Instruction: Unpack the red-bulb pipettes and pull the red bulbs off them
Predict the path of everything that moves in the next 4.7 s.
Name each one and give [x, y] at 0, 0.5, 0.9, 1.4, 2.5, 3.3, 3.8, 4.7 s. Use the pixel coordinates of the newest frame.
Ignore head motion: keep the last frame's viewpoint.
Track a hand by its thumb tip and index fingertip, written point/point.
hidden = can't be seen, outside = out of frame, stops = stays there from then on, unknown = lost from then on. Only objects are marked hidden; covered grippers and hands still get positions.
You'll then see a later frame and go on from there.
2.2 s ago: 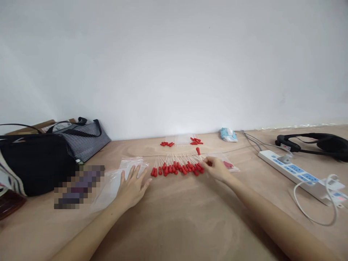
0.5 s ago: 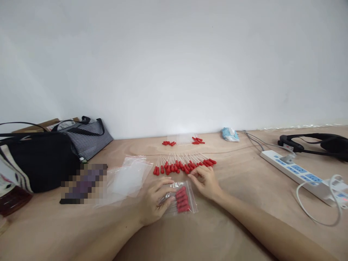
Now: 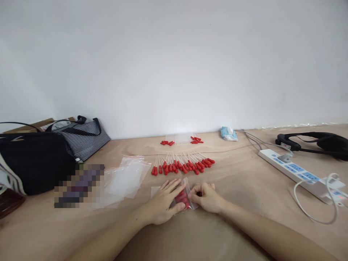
clear zip bag: [181, 197] [175, 208] [174, 209] [171, 209] [172, 205] [179, 198] [178, 196] hidden
bunch of red-bulb pipettes: hidden hidden hidden hidden hidden [182, 195] [186, 193] [207, 159]
left hand: [184, 205]/[187, 184] [185, 193]/[190, 195] [186, 195]/[188, 196] [185, 194]/[184, 197] [179, 190]/[180, 196] [174, 205]/[178, 187] [174, 205]/[177, 186] unknown
right hand: [188, 196]/[191, 204] [183, 198]/[190, 205] [183, 199]/[190, 205] [185, 195]/[192, 203] [191, 193]/[193, 199] [186, 211]/[185, 194] [184, 202]/[184, 191] [204, 160]/[206, 158]

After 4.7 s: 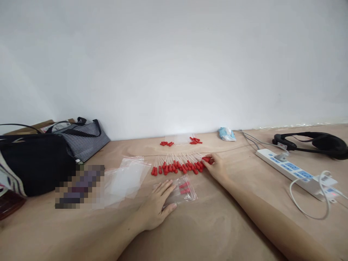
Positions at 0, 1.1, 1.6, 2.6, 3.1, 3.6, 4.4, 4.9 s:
clear zip bag: hidden [179, 192] [180, 194] [132, 176] [126, 184] stops
bunch of red-bulb pipettes: [183, 190] [189, 191] [211, 163] hidden hidden hidden hidden hidden
right hand: [203, 160]/[205, 158] [188, 198]/[190, 190] [214, 166]/[211, 163] [190, 189]/[188, 185] [194, 197]/[187, 187] [194, 197]/[187, 187] [184, 196]/[181, 190] [186, 196]/[185, 196]

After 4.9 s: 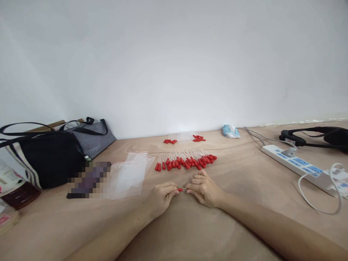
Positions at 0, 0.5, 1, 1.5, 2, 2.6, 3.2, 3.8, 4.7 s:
red pipette bulb: [179, 190] [167, 179] [164, 180] [159, 179] stops
red pipette bulb: hidden hidden hidden [178, 163] [177, 188] [179, 190] [180, 193] [152, 174] hidden
clear glass pipette tube: [186, 189] [189, 174] [193, 172] [195, 177] stops
clear glass pipette tube: hidden hidden hidden hidden [191, 185] [187, 190] [188, 192] [198, 174] hidden
left hand: [175, 189]/[179, 194] [170, 180]/[170, 176] [172, 179]/[164, 175] [191, 167]/[184, 171] [173, 191]/[173, 190] [179, 191]/[179, 193] [173, 192]/[173, 199] [154, 174]/[152, 169] [161, 170]/[161, 172]
right hand: [189, 190]/[188, 191] [195, 178]/[189, 177] [194, 181]/[191, 181] [203, 170]/[201, 175] [193, 186]/[190, 173] [191, 190]/[189, 191] [196, 191]/[195, 194] [203, 176]/[200, 176] [197, 180]/[196, 168]

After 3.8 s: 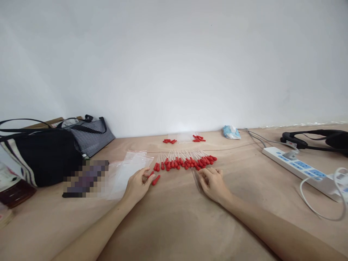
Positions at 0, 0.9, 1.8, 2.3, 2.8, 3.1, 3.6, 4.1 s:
red pipette bulb: hidden [161, 170] [175, 197] [143, 172] [145, 180] stops
red pipette bulb: hidden hidden [160, 167] [160, 167] [159, 168] [152, 160] [176, 193] [169, 194]
clear glass pipette tube: hidden [174, 163] [186, 197] [199, 171] hidden hidden hidden hidden
clear glass pipette tube: hidden hidden [161, 157] [161, 157] [160, 156] [160, 151] [186, 192] [195, 190]
left hand: [153, 174]/[150, 169] [160, 171]/[160, 172] [173, 196]/[173, 204] [149, 172]/[145, 171] [160, 163]/[156, 169] [154, 161]/[153, 163] [178, 194]/[179, 195] [168, 197]/[168, 203]
right hand: [203, 177]/[200, 178] [196, 181]/[196, 169] [194, 196]/[192, 199] [204, 175]/[201, 177] [198, 177]/[197, 179] [201, 175]/[199, 172] [192, 193]/[187, 191] [202, 190]/[198, 192]

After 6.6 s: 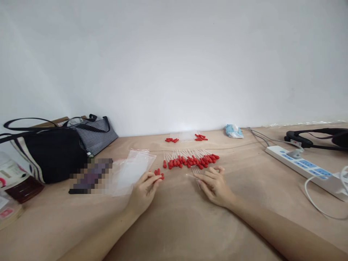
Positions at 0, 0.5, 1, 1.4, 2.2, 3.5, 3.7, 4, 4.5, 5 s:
red pipette bulb: [165, 165] [165, 165] [163, 161] [177, 191] [166, 188] hidden hidden hidden hidden hidden
red pipette bulb: hidden hidden hidden hidden hidden [170, 173] [177, 187] [178, 190] [168, 189] [145, 166]
clear glass pipette tube: hidden hidden [173, 154] [188, 188] [194, 183] hidden hidden hidden hidden hidden
clear glass pipette tube: hidden hidden hidden hidden hidden [183, 166] [187, 185] [186, 189] [188, 187] [184, 172]
left hand: [158, 178]/[161, 177] [160, 163]/[157, 167] [164, 165]/[164, 166] [179, 191]/[180, 191] [168, 189]/[169, 195] [168, 174]/[168, 174] [175, 188]/[175, 189] [179, 192]/[181, 192] [168, 186]/[169, 190] [153, 166]/[150, 165]
right hand: [202, 180]/[196, 179] [185, 186]/[189, 181] [197, 177]/[196, 169] [192, 187]/[187, 186] [199, 184]/[201, 192] [194, 178]/[193, 163] [191, 187]/[186, 181] [190, 190]/[187, 190] [195, 186]/[193, 189] [183, 179]/[185, 181]

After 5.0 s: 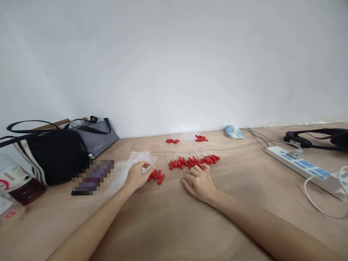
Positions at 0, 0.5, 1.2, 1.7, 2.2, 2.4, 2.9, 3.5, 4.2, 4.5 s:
red pipette bulb: hidden [168, 165] [180, 189] [181, 197] [153, 169] [151, 169] hidden hidden hidden hidden
red pipette bulb: hidden hidden hidden hidden hidden hidden [165, 165] [179, 190] [172, 191] [171, 182]
clear glass pipette tube: hidden hidden [191, 188] [190, 196] [195, 173] [191, 173] hidden hidden hidden hidden
clear glass pipette tube: hidden hidden hidden hidden hidden hidden hidden [191, 189] [197, 190] [208, 174]
left hand: [155, 167]/[152, 166] [170, 167]/[166, 168] [181, 193]/[183, 189] [179, 196]/[180, 201] [155, 171]/[157, 166] [153, 169]/[151, 165] [170, 165]/[164, 169] [177, 191]/[177, 192] [173, 193]/[174, 198] [175, 181]/[176, 176]
right hand: [184, 180]/[187, 182] [192, 189]/[195, 183] [196, 189]/[190, 186] [197, 196]/[192, 197] [199, 175]/[196, 176] [195, 174]/[191, 175] [184, 187]/[187, 177] [193, 194]/[189, 182] [203, 190]/[203, 196] [213, 178]/[207, 174]

